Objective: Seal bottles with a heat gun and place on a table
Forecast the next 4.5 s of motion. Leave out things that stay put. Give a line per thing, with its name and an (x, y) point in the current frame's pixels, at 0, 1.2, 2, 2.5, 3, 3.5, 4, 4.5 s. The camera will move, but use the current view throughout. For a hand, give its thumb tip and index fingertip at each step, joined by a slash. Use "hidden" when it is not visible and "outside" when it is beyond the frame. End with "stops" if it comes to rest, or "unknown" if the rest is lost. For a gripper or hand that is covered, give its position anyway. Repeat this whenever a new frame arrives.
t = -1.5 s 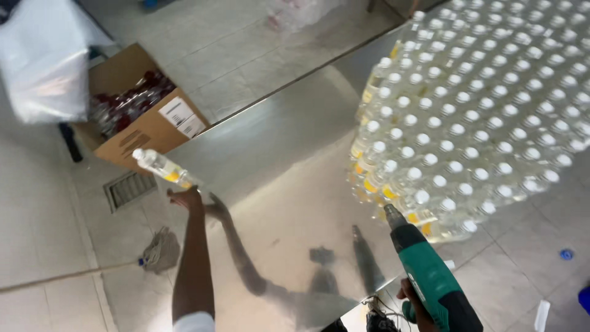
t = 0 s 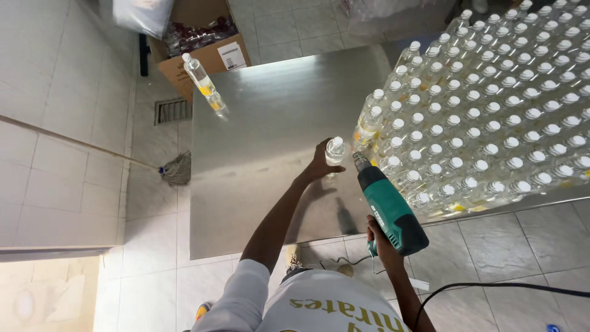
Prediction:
green and black heat gun: (389, 207) (384, 200) (388, 183) (389, 187) (381, 192) (373, 186) (350, 190) (359, 200)
clear bottle with yellow label: (334, 154) (334, 152) (336, 150) (339, 146) (333, 144) (303, 133) (207, 95) (193, 85)
left hand: (345, 169)/(331, 138) (340, 163)/(329, 143) (340, 163)/(334, 138) (350, 161)/(339, 138) (344, 159)/(338, 135) (315, 148)/(309, 127) (226, 103)/(208, 92) (210, 93)/(193, 86)
right hand: (369, 220)/(369, 231) (362, 214)/(362, 221) (368, 199)/(370, 209) (366, 204)/(366, 207) (358, 205)/(358, 208) (345, 197)/(349, 201) (328, 199)/(330, 198) (337, 205)/(338, 212)

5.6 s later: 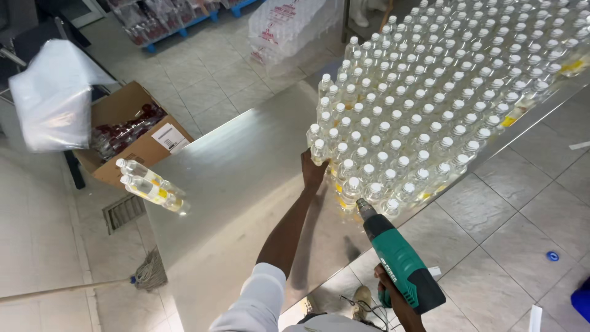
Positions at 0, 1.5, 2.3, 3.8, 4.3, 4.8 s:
green and black heat gun: (399, 258) (351, 242) (360, 226) (366, 234) (351, 231) (366, 237)
clear bottle with yellow label: (319, 152) (293, 204) (296, 201) (237, 200) (148, 210) (150, 202)
left hand: (329, 161)/(313, 147) (304, 212)/(287, 191) (312, 206)/(288, 190) (254, 199)/(231, 191) (168, 207)/(141, 204) (170, 203)/(135, 207)
right hand: (378, 265)/(377, 278) (342, 263)/(352, 274) (347, 247)/(357, 260) (352, 253)/(353, 249) (338, 251)/(338, 243) (349, 255)/(350, 247)

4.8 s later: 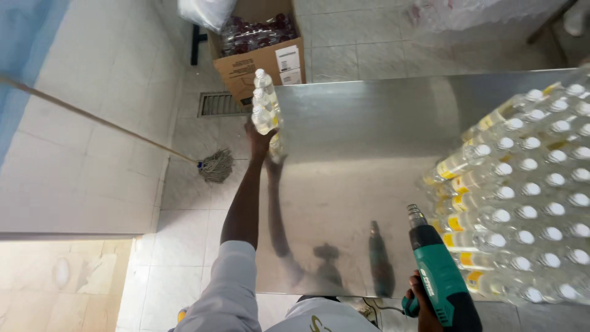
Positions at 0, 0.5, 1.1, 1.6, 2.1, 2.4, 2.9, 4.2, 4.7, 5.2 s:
green and black heat gun: (441, 275) (445, 327) outside (456, 308) (439, 292) (445, 289) (414, 269) (434, 287) (450, 287) (424, 258)
clear bottle with yellow label: (466, 237) (466, 237) (461, 235) (423, 228) (410, 223) (398, 219) (381, 213) (361, 232) (318, 194) (254, 150)
left hand: (277, 128)/(246, 115) (438, 232)/(435, 202) (462, 245)/(457, 216) (428, 238)/(419, 213) (416, 232)/(407, 205) (409, 229)/(391, 202) (379, 217)/(368, 203) (363, 239)/(368, 205) (330, 201)/(314, 175) (269, 154)/(247, 139)
right hand: (411, 278)/(415, 271) (418, 324)/(428, 318) outside (430, 313)/(430, 328) (416, 304)/(414, 305) (419, 302)/(416, 300) (420, 290)/(406, 273) (408, 307)/(412, 302) (420, 300)/(426, 302) (401, 275)/(405, 272)

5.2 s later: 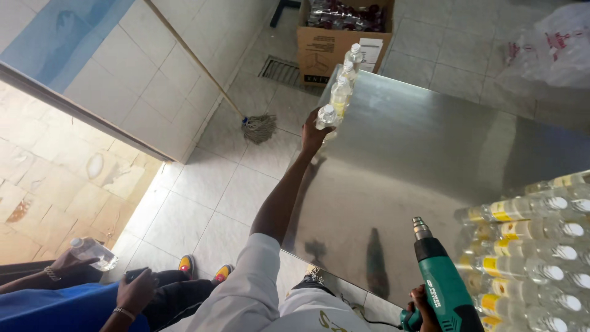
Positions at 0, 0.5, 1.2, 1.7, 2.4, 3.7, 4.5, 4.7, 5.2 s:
green and black heat gun: (444, 286) (439, 270) (440, 286) outside outside outside outside outside (428, 318)
clear bottle with yellow label: hidden hidden hidden hidden outside (461, 312) (403, 299) (402, 294) (416, 250)
left hand: (336, 129)/(322, 108) (338, 122)/(326, 102) (340, 167)/(322, 143) (373, 285)/(377, 263) (414, 325)/(420, 315) (455, 323)/(465, 286) (393, 302)/(412, 269) (394, 300)/(413, 265) (414, 252)/(403, 232)
right hand: (414, 292)/(419, 292) (408, 279)/(413, 275) (408, 292)/(411, 292) unknown

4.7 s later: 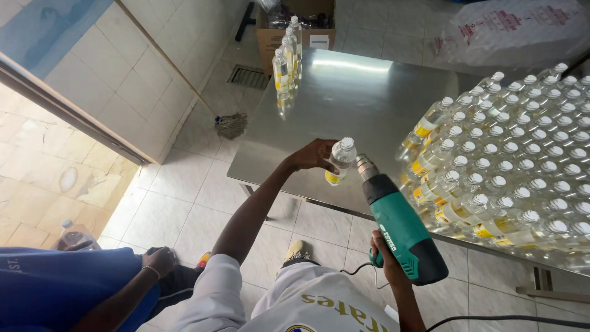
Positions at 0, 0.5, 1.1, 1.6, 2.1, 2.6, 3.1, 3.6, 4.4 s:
green and black heat gun: (401, 225) (376, 208) (363, 173) (374, 185) (397, 202) (399, 246) outside (433, 268) (400, 219)
clear bottle with yellow label: (340, 160) (351, 138) (329, 115) (280, 93) (282, 83) (277, 87) stops
clear bottle with yellow label: hidden hidden hidden hidden hidden (433, 185) (438, 186) (413, 181) (368, 155)
left hand: (338, 174)/(350, 149) (354, 150)/(342, 132) (339, 127)/(324, 111) (290, 103)/(275, 89) (289, 91)/(274, 77) (322, 140)/(314, 124) (442, 197)/(435, 173) (421, 194)/(413, 169) (377, 166)/(366, 144)
right hand: (375, 233)/(376, 246) (378, 225)/(364, 216) (341, 184)/(344, 184) (355, 192)/(356, 196) (373, 206)/(375, 208) (379, 241)/(374, 247) (410, 320)/(402, 322) (409, 267)/(404, 273) (378, 228)/(378, 230)

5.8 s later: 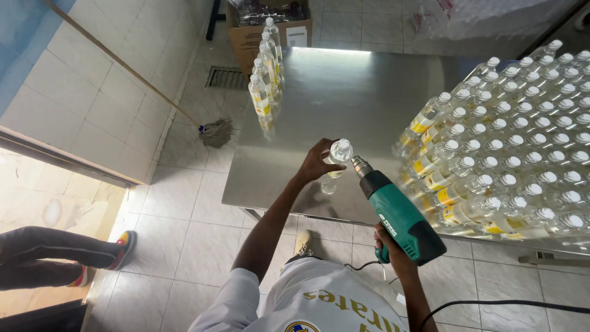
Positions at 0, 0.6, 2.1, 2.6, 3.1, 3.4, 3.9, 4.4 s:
green and black heat gun: (398, 213) (402, 199) (381, 181) (402, 184) (411, 188) (427, 214) (491, 282) (495, 298)
clear bottle with yellow label: (338, 157) (340, 149) (349, 118) (260, 119) (255, 109) (256, 109) (261, 112) (261, 112)
left hand: (345, 168)/(342, 141) (338, 159)/(348, 135) (358, 124)/(341, 111) (272, 122)/(252, 114) (266, 112)/(246, 103) (270, 116)/(242, 107) (426, 166)/(417, 135) (439, 166)/(431, 140)
right hand: (377, 227)/(378, 232) (380, 214)/(381, 218) (359, 195)/(362, 190) (377, 194)/(381, 193) (383, 195)/(387, 195) (400, 214)/(403, 216) (458, 272)/(457, 273) (468, 295)/(463, 296)

